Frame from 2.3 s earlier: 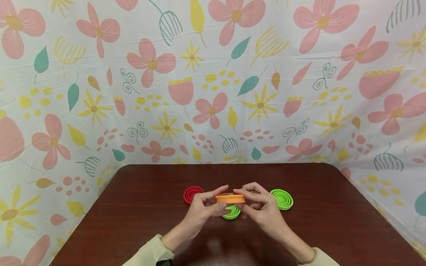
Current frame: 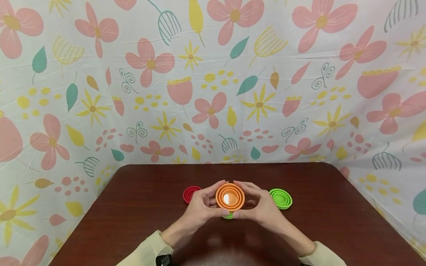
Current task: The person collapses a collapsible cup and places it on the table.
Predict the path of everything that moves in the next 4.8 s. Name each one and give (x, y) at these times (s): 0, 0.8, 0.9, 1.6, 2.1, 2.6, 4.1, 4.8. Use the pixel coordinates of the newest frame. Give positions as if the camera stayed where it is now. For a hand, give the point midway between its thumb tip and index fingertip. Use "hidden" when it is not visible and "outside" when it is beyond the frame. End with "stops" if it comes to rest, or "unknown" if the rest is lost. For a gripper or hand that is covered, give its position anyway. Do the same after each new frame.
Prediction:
orange collapsible cup: (230, 197) (229, 188) (230, 187) (231, 180) (234, 183) (235, 185) (233, 186) (232, 187)
left hand: (235, 195) (234, 185) (234, 184) stops
right hand: (239, 197) (238, 187) (238, 186) (238, 180) (241, 182) (243, 183) stops

